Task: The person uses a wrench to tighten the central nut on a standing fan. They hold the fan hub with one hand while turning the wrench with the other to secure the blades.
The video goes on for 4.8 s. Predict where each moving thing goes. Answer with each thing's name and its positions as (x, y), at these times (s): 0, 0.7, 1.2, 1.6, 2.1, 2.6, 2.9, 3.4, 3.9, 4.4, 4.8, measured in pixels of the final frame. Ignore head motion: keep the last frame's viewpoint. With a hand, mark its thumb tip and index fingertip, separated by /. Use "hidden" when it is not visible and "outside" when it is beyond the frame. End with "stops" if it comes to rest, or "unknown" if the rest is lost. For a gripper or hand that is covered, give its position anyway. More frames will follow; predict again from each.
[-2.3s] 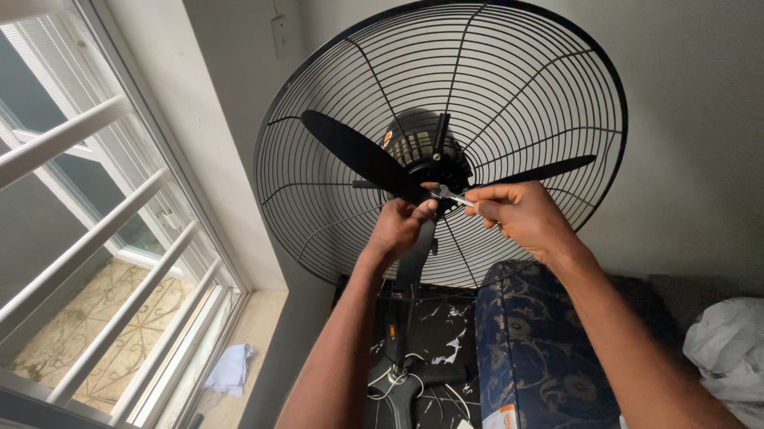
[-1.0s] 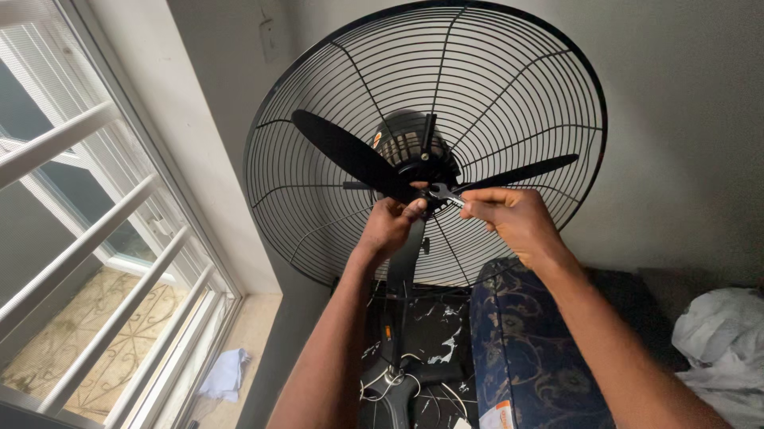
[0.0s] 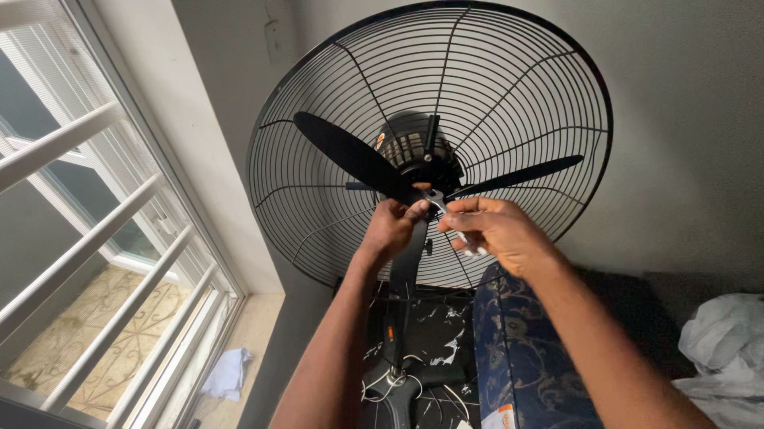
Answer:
silver open-ended wrench: (454, 222) (442, 198) (462, 204) (461, 202) (412, 225) (454, 207) (464, 207) (465, 207) (439, 211) (470, 207) (470, 212)
left hand: (424, 203)/(421, 212) (426, 205)/(417, 221) (425, 205)/(428, 193) (426, 205)/(428, 194) (428, 218)/(425, 198) (425, 203)/(424, 204) (426, 204)/(427, 196) (427, 204)/(430, 191) (424, 204)/(428, 187) (428, 205)/(429, 193) (430, 207)/(430, 193)
right hand: (454, 215)/(449, 212) (447, 205)/(446, 201) (466, 197)/(462, 203) (465, 198)/(460, 201) (424, 209)/(419, 210) (453, 209)/(450, 194) (471, 208)/(464, 201) (469, 202)/(461, 200) (444, 205)/(437, 203) (475, 199)/(469, 201) (473, 203)/(464, 203)

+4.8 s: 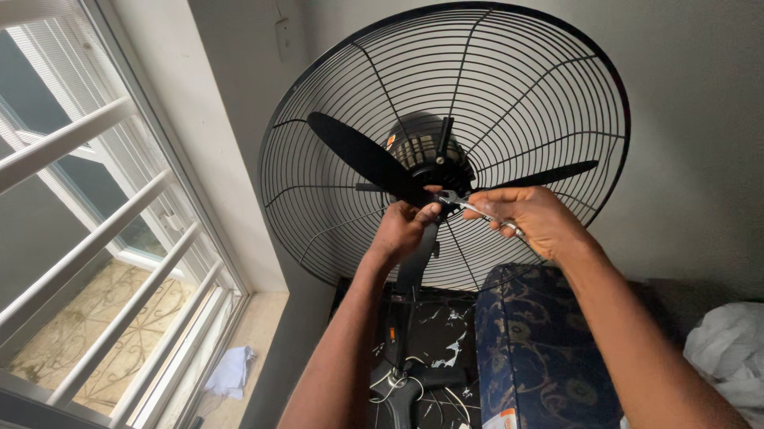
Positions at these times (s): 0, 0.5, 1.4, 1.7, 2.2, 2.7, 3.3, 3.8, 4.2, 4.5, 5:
silver open-ended wrench: (480, 212) (430, 224) (473, 203) (473, 204) (478, 203) (468, 207) (479, 199) (472, 210) (458, 225) (439, 229) (476, 200)
right hand: (483, 203)/(474, 203) (433, 212)/(432, 209) (479, 201)/(478, 203) (474, 198)/(472, 201) (488, 196)/(477, 192) (486, 203)/(489, 198) (496, 193)/(500, 191) (493, 212)/(487, 204) (465, 238)/(464, 220) (440, 244)/(443, 226) (509, 194)/(491, 200)

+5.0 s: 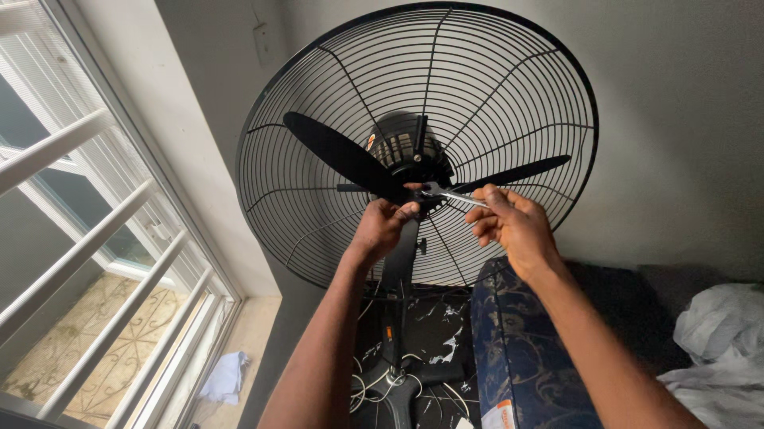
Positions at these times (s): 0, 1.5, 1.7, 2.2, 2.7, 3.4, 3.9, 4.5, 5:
silver open-ended wrench: (460, 198) (455, 217) (433, 224) (443, 214) (459, 204) (412, 225) (455, 208) (449, 214) (422, 224)
left hand: (417, 204)/(421, 193) (420, 203)/(422, 189) (419, 206)/(418, 203) (419, 206)/(411, 212) (419, 205)/(419, 189) (412, 204)/(407, 214) (416, 206)/(417, 196) (418, 204)/(419, 188) (416, 206)/(407, 217)
right hand: (491, 190)/(474, 197) (473, 217)/(458, 211) (441, 229)/(430, 217) (459, 222)/(446, 214) (474, 200)/(464, 198) (414, 218)/(402, 217) (462, 211)/(456, 200) (458, 216)/(448, 205) (418, 229)/(423, 210)

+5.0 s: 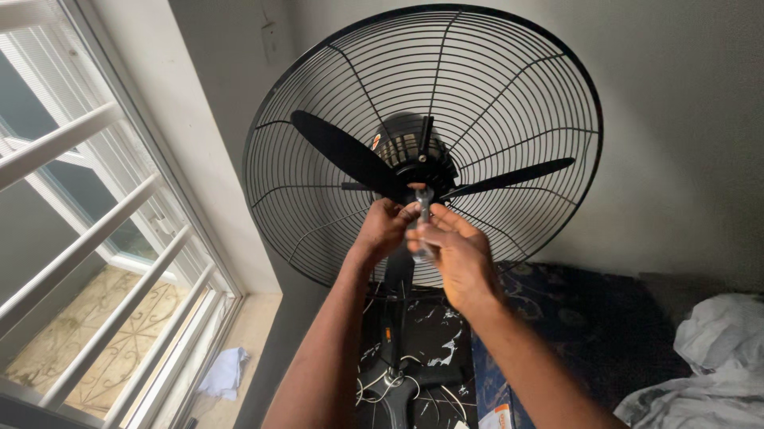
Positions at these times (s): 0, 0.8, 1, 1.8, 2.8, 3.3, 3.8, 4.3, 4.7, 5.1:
silver open-ended wrench: (425, 223) (461, 197) (458, 198) (415, 224) (456, 201) (453, 207) (432, 224) (442, 220) (455, 196) (458, 200)
left hand: (419, 205)/(410, 217) (422, 207)/(424, 191) (421, 206)/(424, 190) (418, 205)/(413, 216) (422, 205)/(425, 192) (422, 205)/(423, 189) (419, 206)/(422, 204) (423, 195)/(425, 195) (420, 188)/(422, 175) (420, 197)/(420, 181)
right hand: (422, 228)/(427, 209) (467, 199)/(465, 193) (467, 198)/(466, 193) (413, 231)/(419, 211) (464, 200)/(459, 200) (463, 204)/(456, 203) (435, 221)/(427, 211) (441, 213)/(428, 208) (462, 194)/(456, 191) (471, 196)/(465, 194)

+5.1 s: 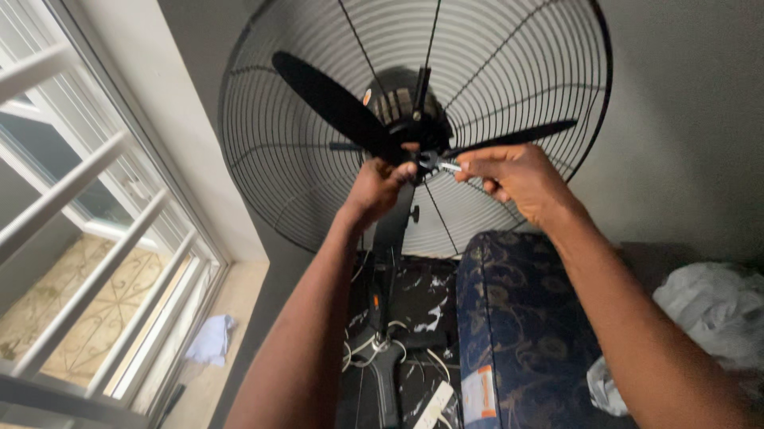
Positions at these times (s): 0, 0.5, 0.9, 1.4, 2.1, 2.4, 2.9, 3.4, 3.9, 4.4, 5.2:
silver open-ended wrench: (455, 168) (454, 172) (456, 188) (397, 188) (458, 172) (454, 175) (413, 197) (457, 170) (448, 178) (453, 173) (403, 194)
left hand: (415, 165)/(416, 149) (417, 173)/(419, 157) (418, 173)/(417, 158) (409, 177)/(417, 170) (418, 175)/(419, 159) (419, 175)/(420, 161) (416, 184)/(421, 167) (419, 176)/(421, 160) stops
right hand: (469, 165)/(462, 163) (465, 168)/(458, 167) (457, 178)/(449, 177) (405, 178)/(407, 177) (462, 174)/(457, 168) (463, 176)/(455, 170) (417, 179)/(420, 180) (456, 167)/(450, 158) (450, 176)/(447, 172) (452, 179)/(452, 172) (417, 181)/(417, 176)

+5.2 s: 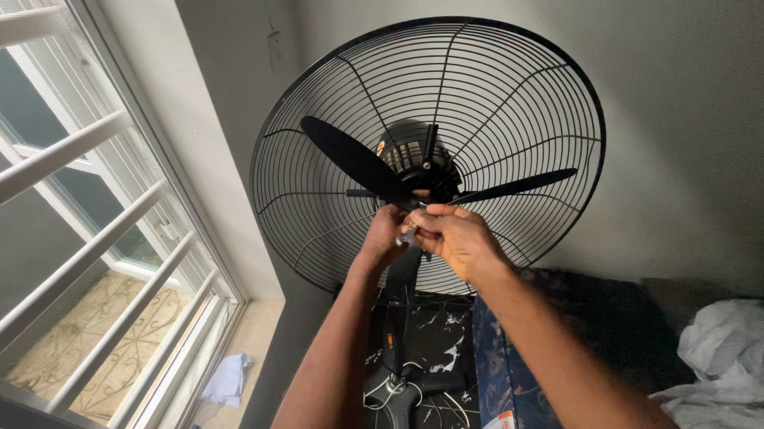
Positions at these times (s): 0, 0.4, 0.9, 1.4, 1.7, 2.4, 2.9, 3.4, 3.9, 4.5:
silver open-ended wrench: (413, 228) (415, 220) (451, 212) (461, 214) (455, 222) (450, 218) (450, 219) (440, 217) (440, 217) (442, 226)
left hand: (423, 212)/(427, 194) (422, 215)/(427, 199) (427, 210)/(427, 204) (428, 212)/(429, 197) (426, 209)/(427, 196) (420, 199)/(415, 205) (393, 168)/(400, 161) (389, 170)/(399, 167) (392, 171)/(400, 171) (357, 202)/(366, 217)
right hand: (426, 215)/(426, 210) (430, 220)/(428, 215) (453, 217)/(447, 201) (474, 218)/(465, 211) (461, 218)/(450, 213) (454, 219)/(437, 219) (455, 214)/(438, 218) (441, 214)/(429, 215) (440, 216)/(427, 217) (449, 231)/(428, 230)

